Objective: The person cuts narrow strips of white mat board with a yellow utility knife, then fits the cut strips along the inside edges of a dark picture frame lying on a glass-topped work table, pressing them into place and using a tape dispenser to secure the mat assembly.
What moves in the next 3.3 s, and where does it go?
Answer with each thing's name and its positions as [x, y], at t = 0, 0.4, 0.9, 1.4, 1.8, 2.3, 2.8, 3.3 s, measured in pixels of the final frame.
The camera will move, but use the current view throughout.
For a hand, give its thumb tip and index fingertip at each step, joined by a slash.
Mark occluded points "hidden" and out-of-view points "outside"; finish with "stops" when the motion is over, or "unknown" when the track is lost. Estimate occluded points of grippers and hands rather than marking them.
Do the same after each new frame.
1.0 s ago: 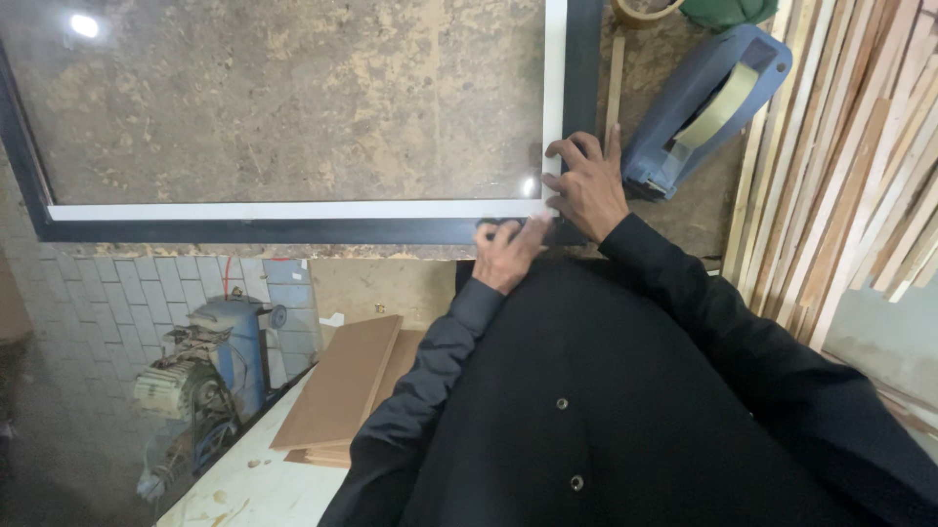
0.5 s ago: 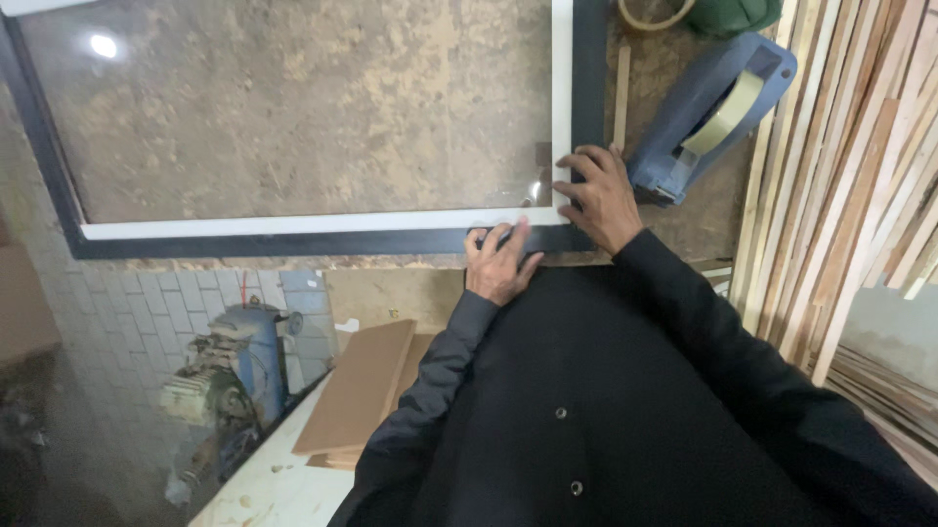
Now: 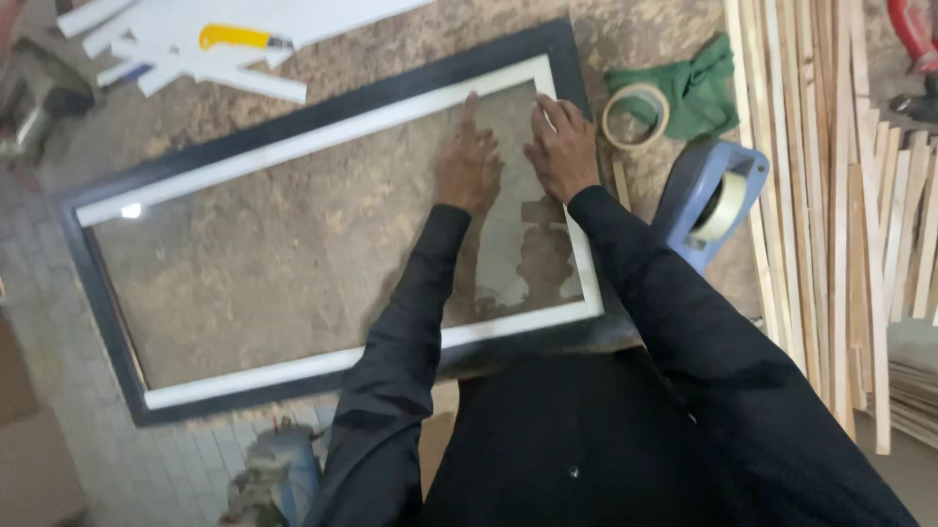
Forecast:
long white mat board strip: [311, 142] [302, 134] [313, 130] [327, 127] [327, 127] [330, 129] [330, 121] [326, 129]
left hand: [497, 156]/[469, 91] [521, 89]/outside [514, 72]/[499, 26] [533, 73]/outside [543, 67]/outside [542, 59]/outside [521, 56]/[526, 15] [531, 74]/[511, 29]
right hand: [529, 149]/[534, 110] [538, 121]/[546, 90] [537, 124]/[546, 92] [534, 130]/[544, 95] [533, 129]/[545, 94] stops

